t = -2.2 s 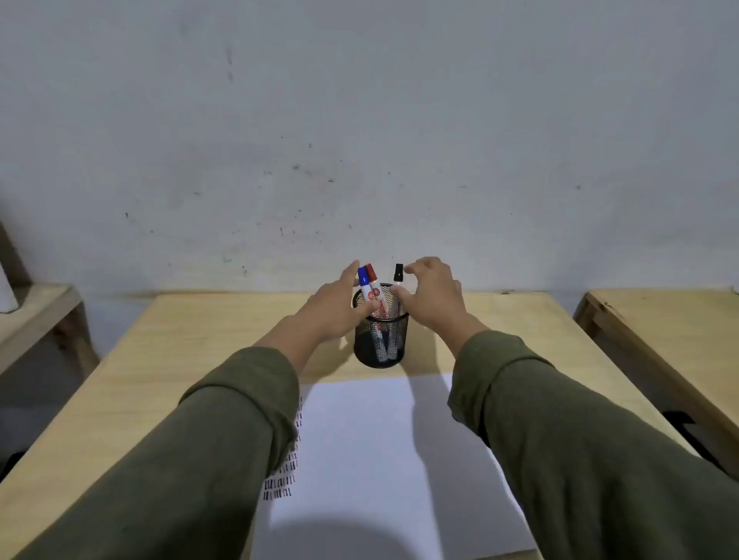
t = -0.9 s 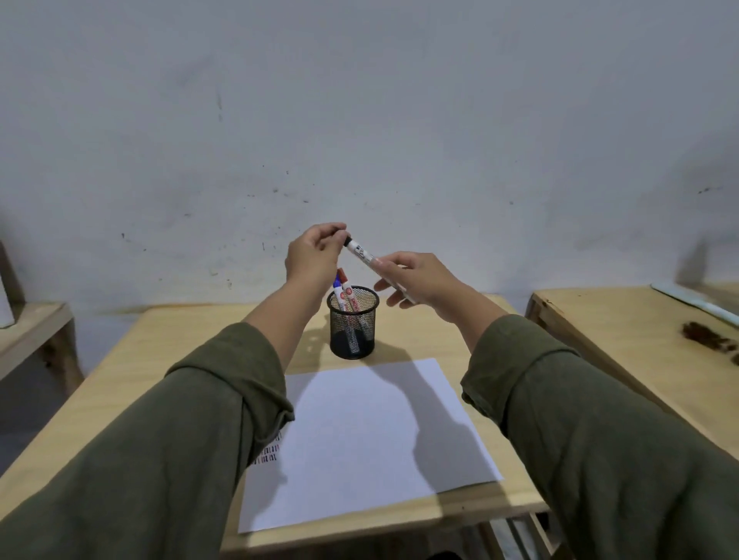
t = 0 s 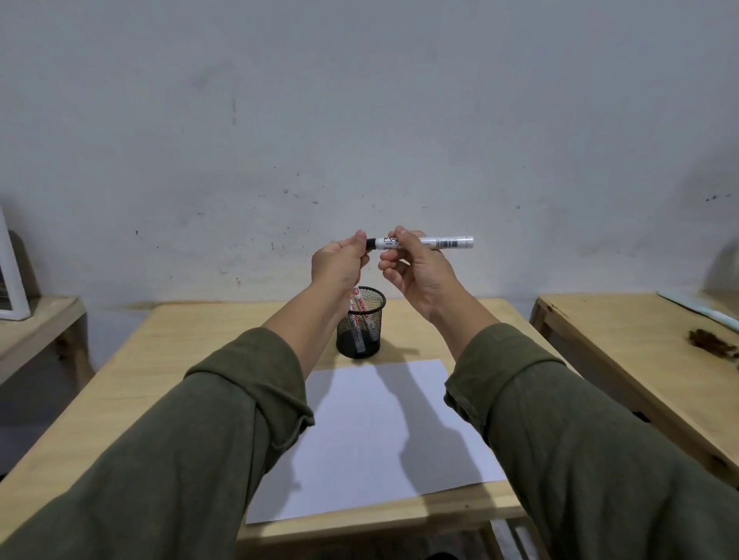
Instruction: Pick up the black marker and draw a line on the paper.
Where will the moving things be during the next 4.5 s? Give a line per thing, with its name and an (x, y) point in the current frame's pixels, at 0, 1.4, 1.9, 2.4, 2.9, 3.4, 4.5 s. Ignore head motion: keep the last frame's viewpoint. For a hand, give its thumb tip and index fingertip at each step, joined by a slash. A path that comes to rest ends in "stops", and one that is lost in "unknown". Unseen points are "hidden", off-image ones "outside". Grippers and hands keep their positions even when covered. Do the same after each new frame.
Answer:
black marker: (420, 242) (413, 260) (377, 313) (374, 330) (356, 376) (332, 414) (311, 431)
black marker cap: (368, 244) (338, 248) (249, 344) (255, 367) stops
left hand: (364, 232)/(369, 243) (332, 226)/(339, 249) (259, 343)/(256, 334) (267, 367)/(253, 355) (273, 408)/(236, 377) stops
right hand: (394, 229)/(391, 238) (383, 251)/(385, 254) (349, 301)/(349, 305) (348, 322)/(350, 325) (324, 378)/(322, 381) (293, 431)/(297, 436) (276, 444)/(276, 447)

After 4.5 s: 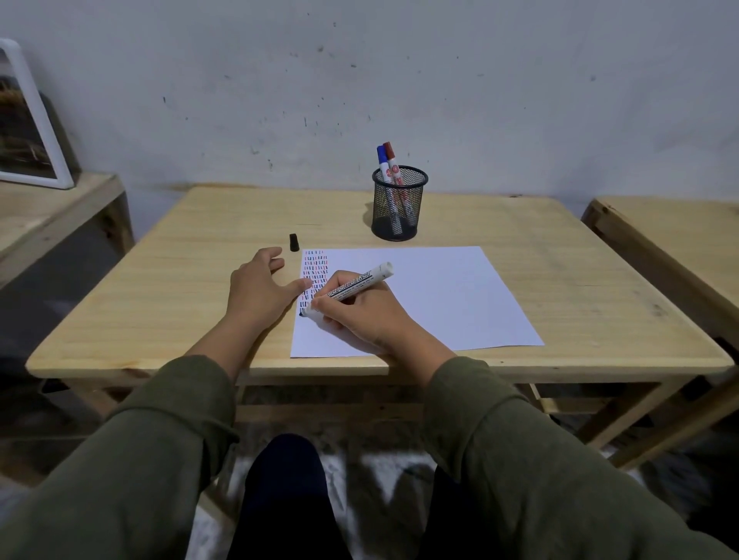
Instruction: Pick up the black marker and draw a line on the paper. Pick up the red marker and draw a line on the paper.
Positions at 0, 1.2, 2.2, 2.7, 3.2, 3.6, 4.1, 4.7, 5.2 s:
black marker: (350, 289) (389, 243) (409, 189) (421, 176) (404, 166) (399, 126) (409, 148) (398, 185) (398, 185)
black marker cap: (293, 242) (293, 242) (350, 191) (367, 184) (379, 148) (424, 86) (407, 117) (397, 148) (397, 148)
red marker: (398, 184) (398, 184) (398, 184) (398, 184) (398, 184) (398, 184) (398, 184) (395, 177) (396, 104)
red marker cap: (389, 150) (389, 150) (389, 150) (389, 150) (389, 150) (389, 150) (389, 150) (386, 154) (405, 70)
left hand: (311, 278)/(278, 247) (298, 237)/(276, 220) (343, 184)/(348, 187) (364, 177)/(366, 186) (373, 153)/(379, 150) (388, 131)/(389, 125) (383, 170)/(376, 160) (384, 174)/(381, 162) (382, 161)/(372, 156)
right hand: (317, 296)/(316, 301) (357, 234)/(351, 239) (373, 186)/(373, 185) (384, 178)/(387, 185) (399, 170)/(384, 150) (415, 122)/(410, 109) (411, 147)/(400, 110) (387, 167)/(391, 163) (398, 87)/(401, 90)

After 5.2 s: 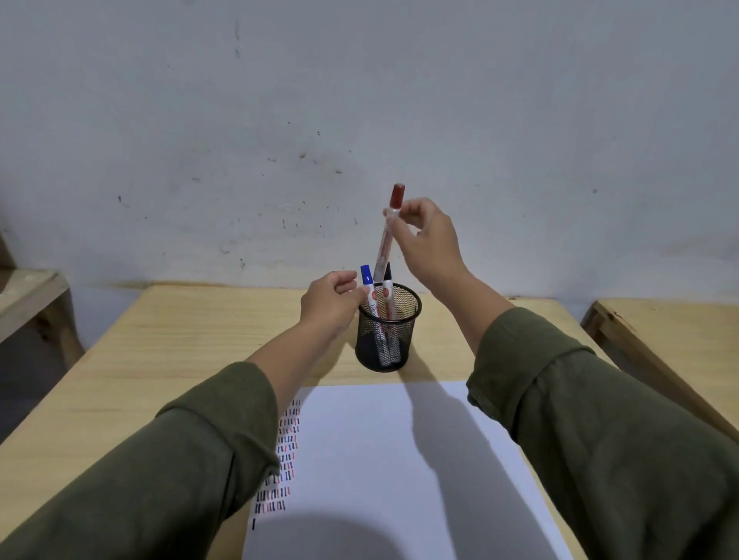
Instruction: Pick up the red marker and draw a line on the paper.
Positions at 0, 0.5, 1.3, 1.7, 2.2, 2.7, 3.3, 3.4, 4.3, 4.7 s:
red marker: (387, 239) (392, 287) (465, 379) (449, 386) (433, 396) (414, 403) (398, 388) (408, 386) (338, 497) (326, 504)
red marker cap: (397, 196) (390, 238) (372, 339) (357, 343) (343, 350) (251, 361) (240, 372) (253, 374) (241, 398) (241, 398)
left hand: (369, 284)/(358, 272) (367, 222)/(367, 214) (357, 320)/(372, 315) (349, 321)/(359, 322) (337, 314)/(348, 349) (249, 348)/(249, 342) (239, 380)/(202, 350) (248, 379)/(213, 350) outside/(238, 470) outside/(237, 478)
right hand: (388, 212)/(392, 213) (369, 247)/(366, 251) (404, 323)/(398, 332) (380, 329)/(379, 347) (363, 352)/(363, 364) (363, 361)/(359, 364) (353, 356)/(349, 356) (361, 353)/(357, 355) (289, 492)/(285, 490) (275, 512)/(273, 518)

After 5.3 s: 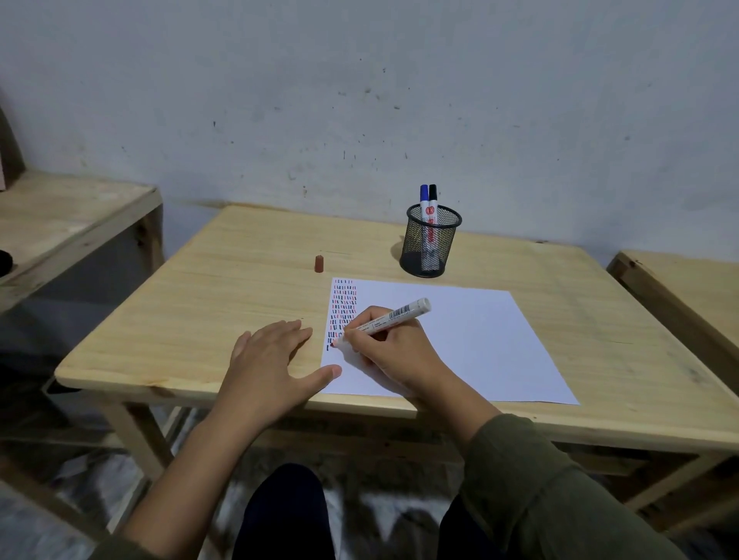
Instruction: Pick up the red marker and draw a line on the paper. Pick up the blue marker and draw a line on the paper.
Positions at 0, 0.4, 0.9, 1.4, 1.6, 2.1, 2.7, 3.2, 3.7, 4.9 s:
red marker: (383, 322) (384, 322) (441, 275) (490, 226) (483, 223) (468, 217) (475, 214) (482, 218) (463, 183) (447, 214)
red marker cap: (319, 263) (319, 263) (319, 263) (343, 237) (353, 227) (378, 200) (423, 197) (446, 179) (479, 95) (468, 144)
left hand: (340, 363)/(313, 319) (344, 364)/(313, 319) (339, 304)/(327, 278) (325, 275)/(318, 260) (315, 269)/(315, 268) (370, 203)/(375, 199) (407, 199)/(420, 200) (423, 195)/(431, 189) (427, 149)/(422, 135) (430, 223)/(422, 197)
right hand: (343, 331)/(344, 338) (346, 336)/(345, 343) (403, 264)/(400, 260) (453, 208)/(447, 212) (446, 207)/(442, 212) (430, 210)/(434, 206) (432, 205)/(438, 207) (439, 204)/(441, 202) (453, 181)/(445, 166) (442, 215)/(443, 179)

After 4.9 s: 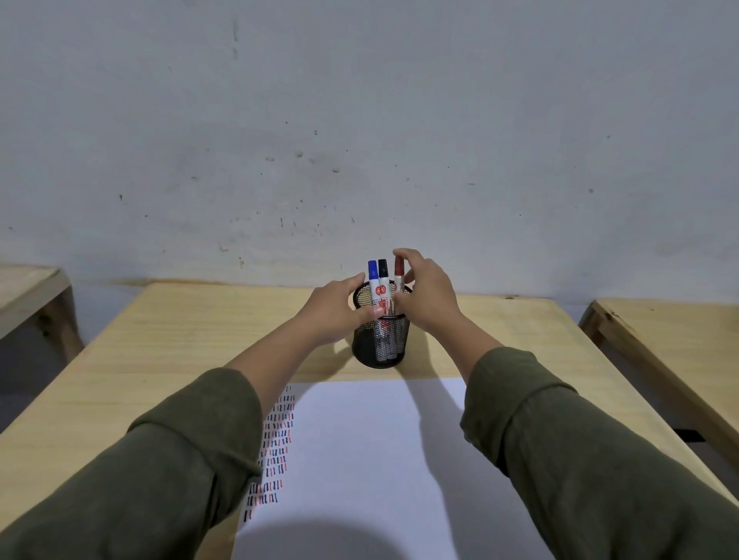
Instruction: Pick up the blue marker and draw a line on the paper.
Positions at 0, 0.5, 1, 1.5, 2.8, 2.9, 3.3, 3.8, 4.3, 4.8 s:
red marker: (400, 298) (382, 301) stops
red marker cap: (400, 266) (368, 270) stops
blue marker: (378, 307) (378, 307) (378, 307) (374, 311) (383, 313) (383, 300) (381, 291) (336, 388) (372, 450) (361, 429)
blue marker cap: (373, 269) (373, 269) (373, 269) (369, 269) (383, 273) (389, 260) (367, 228) (277, 317) (295, 371) (294, 375)
left hand: (380, 309)/(371, 273) (380, 307)/(377, 272) (380, 308)/(377, 272) (383, 309)/(376, 275) (377, 309)/(357, 274) (373, 294)/(359, 266) (364, 227)/(371, 208) (284, 306)/(292, 307) (289, 347)/(297, 347) (290, 347)/(296, 359)
right hand: (396, 294)/(394, 251) (392, 288)/(388, 240) (392, 292)/(377, 255) (380, 287)/(377, 264) (375, 288)/(379, 261) (382, 277)/(392, 240) (367, 249)/(389, 216) (366, 338)/(374, 338) (351, 353)/(340, 362) (333, 367)/(336, 385)

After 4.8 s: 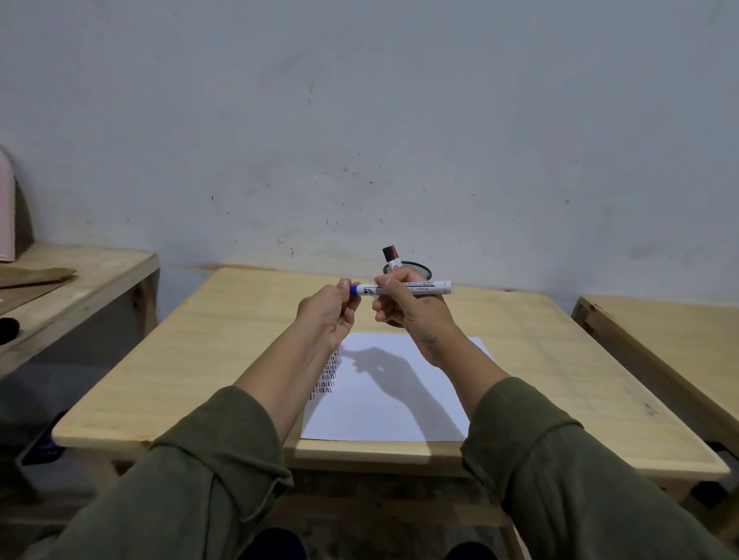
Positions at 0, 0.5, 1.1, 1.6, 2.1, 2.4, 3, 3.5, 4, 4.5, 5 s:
blue marker: (402, 289) (385, 307) (382, 323) (370, 352) (364, 360) (364, 360) (382, 340) (397, 311) (396, 301) (403, 303) (413, 294)
blue marker cap: (352, 290) (301, 316) (294, 348) (299, 335) (299, 335) (299, 335) (299, 335) (300, 328) (332, 294) (356, 296) (365, 275)
left hand: (346, 281)/(352, 285) (299, 295)/(300, 306) (292, 336)/(279, 308) (312, 393)/(293, 352) (316, 412)/(294, 359) (316, 410)/(294, 359) (307, 374)/(288, 344) (306, 331)/(309, 323) (327, 288)/(331, 285) (352, 288)/(354, 288) (360, 269)/(361, 266)
right hand: (379, 281)/(381, 290) (365, 303)/(359, 304) (361, 317)/(352, 312) (340, 355)/(337, 354) (337, 366)/(337, 378) (336, 366)/(334, 378) (351, 338)/(347, 337) (382, 285)/(363, 300) (369, 292)/(362, 292) (370, 296)/(362, 296) (379, 277)/(372, 273)

